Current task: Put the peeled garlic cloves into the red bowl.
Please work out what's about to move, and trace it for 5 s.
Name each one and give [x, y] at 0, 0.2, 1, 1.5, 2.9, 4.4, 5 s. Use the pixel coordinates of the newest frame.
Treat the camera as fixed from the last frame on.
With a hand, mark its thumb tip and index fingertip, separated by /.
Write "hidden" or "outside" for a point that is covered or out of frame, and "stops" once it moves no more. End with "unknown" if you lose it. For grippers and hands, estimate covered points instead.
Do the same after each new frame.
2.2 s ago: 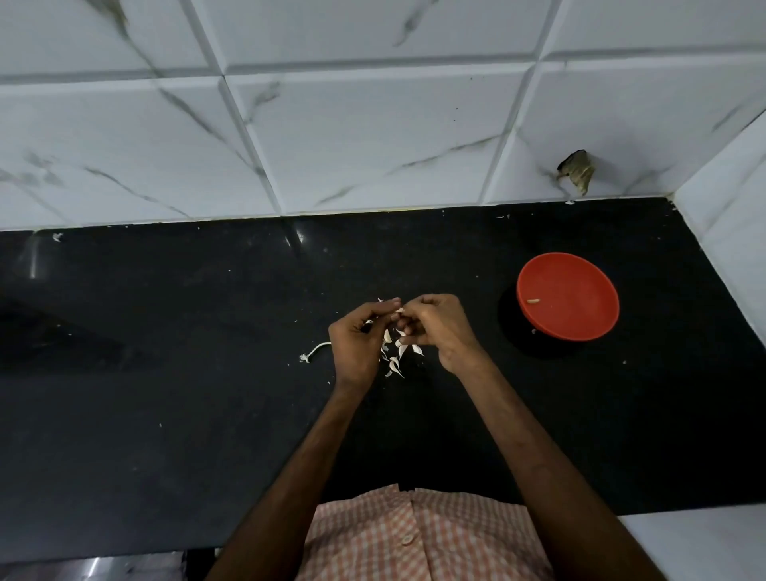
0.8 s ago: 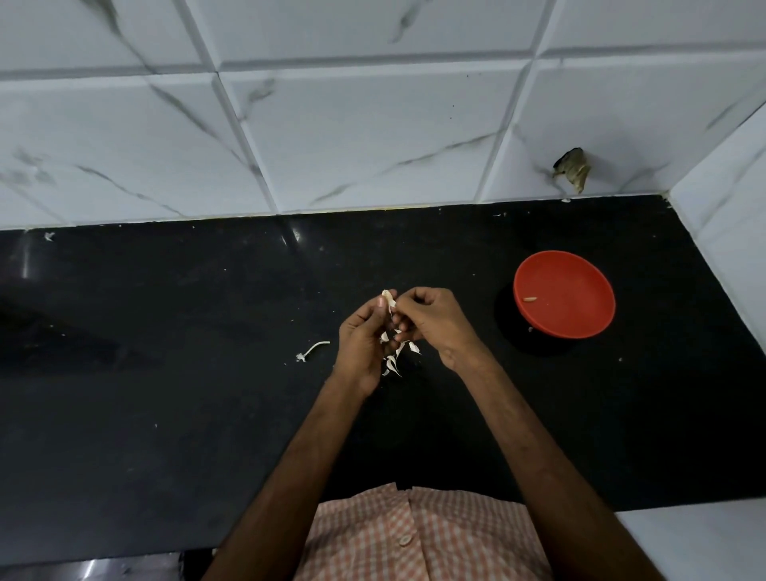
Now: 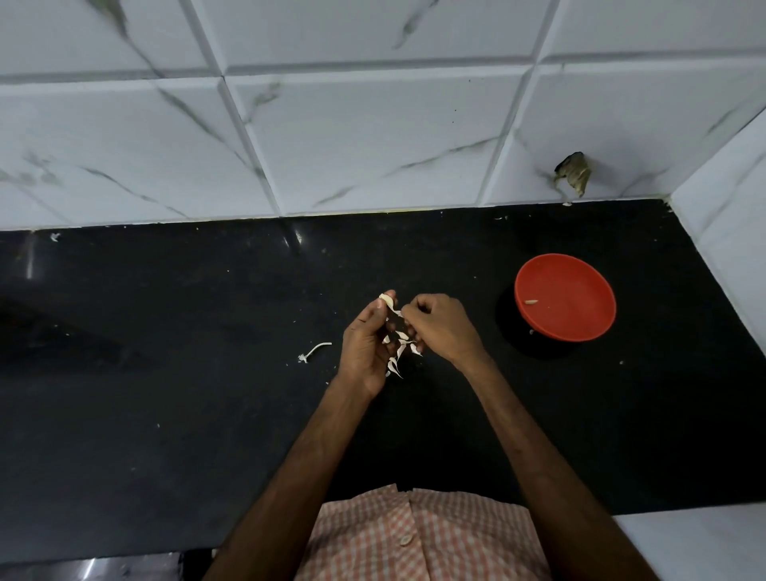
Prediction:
left hand: [388, 304]/[400, 299] [389, 305]/[399, 297] [385, 303]/[394, 299] [388, 294]/[395, 294] [378, 295]/[382, 290] [385, 292]/[391, 291] [392, 304]/[393, 311]
right hand: [406, 310]/[405, 325] [409, 302]/[410, 321] [398, 304]/[394, 324] [399, 296]/[395, 321] [394, 301]/[393, 300] [394, 294]/[398, 286] [391, 307]/[396, 302]

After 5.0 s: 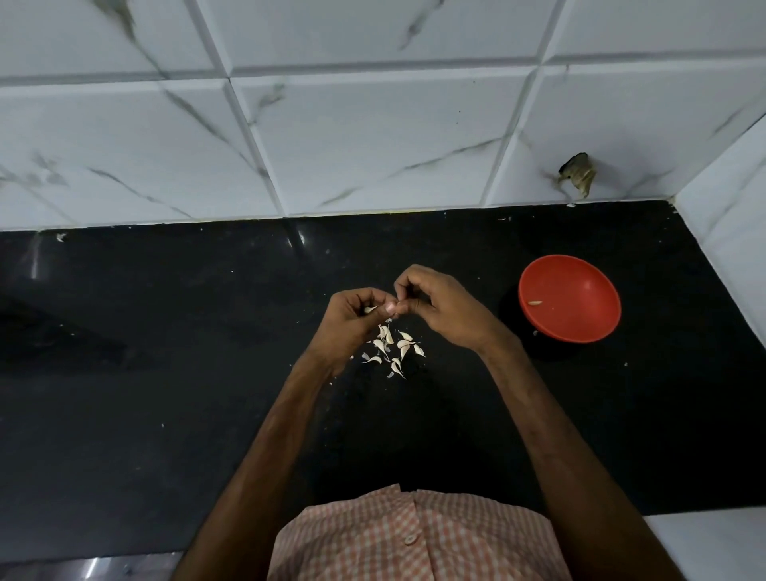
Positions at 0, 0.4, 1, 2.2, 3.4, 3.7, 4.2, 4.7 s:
left hand: [396, 305]/[398, 312] [396, 302]/[401, 302] [398, 304]/[406, 295] [388, 292]/[389, 293] [393, 298]/[390, 295] [391, 300]/[397, 296] [386, 300]/[386, 286] [389, 303]/[391, 296]
right hand: [395, 308]/[400, 303] [401, 300]/[404, 303] [407, 294]/[414, 289] [399, 296]/[397, 298] [397, 296]/[399, 299] [397, 297]/[404, 302] [411, 292]/[402, 297] [396, 301]/[396, 300]

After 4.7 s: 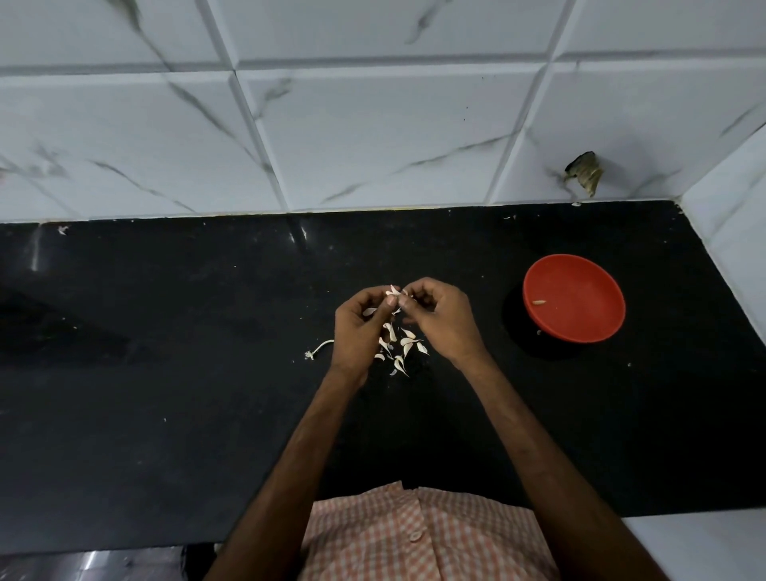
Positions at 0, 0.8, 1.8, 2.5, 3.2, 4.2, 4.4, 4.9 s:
small garlic clove: [393, 294] [389, 292] [549, 298] stops
small garlic clove: hidden hidden [464, 312] [437, 291] [415, 302] [410, 298] [410, 297] [408, 292]
left hand: [393, 300]/[396, 293] [382, 296]/[382, 291] [466, 308]/[484, 293] [435, 285]/[436, 272] [409, 306]/[412, 303] [406, 297]/[410, 293] [406, 298]/[410, 294] [407, 294]/[414, 288]
right hand: [401, 298]/[401, 298] [412, 302]/[408, 294] [547, 308]/[548, 297] [445, 308]/[444, 305] [409, 309]/[408, 316] [417, 301]/[416, 302] [413, 300]/[414, 300] [414, 294]/[411, 295]

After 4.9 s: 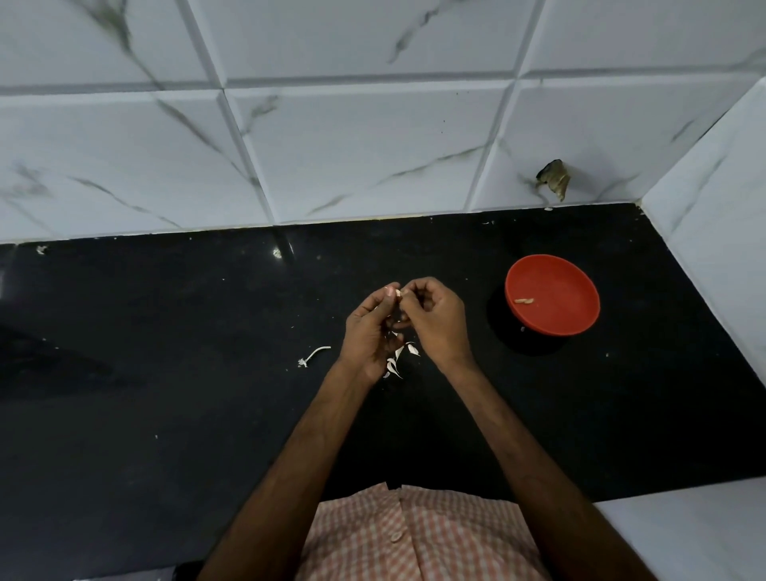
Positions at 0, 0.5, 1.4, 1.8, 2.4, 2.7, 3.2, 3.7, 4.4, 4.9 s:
left hand: [398, 294]/[404, 289] [398, 293]/[406, 294] [391, 295]/[392, 286] [396, 294]/[396, 287] [396, 297]/[400, 294] [393, 298]/[396, 295] [397, 297]/[402, 291] [390, 290]/[398, 288] [384, 286]/[393, 286] [392, 293]/[391, 312]

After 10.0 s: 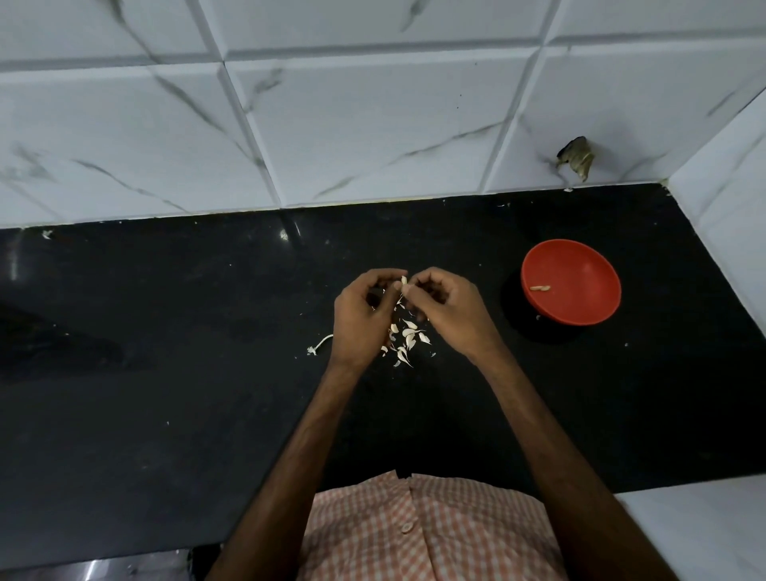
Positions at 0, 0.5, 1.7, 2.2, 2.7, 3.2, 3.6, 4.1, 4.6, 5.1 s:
small garlic clove: [405, 281] [404, 286] [401, 291] [404, 293] [394, 290] stops
left hand: [396, 284]/[403, 276] [396, 288]/[403, 278] [395, 297]/[399, 284] [402, 302]/[406, 292] [386, 291]/[394, 289] [383, 289]/[389, 293] [382, 286]/[395, 305] stops

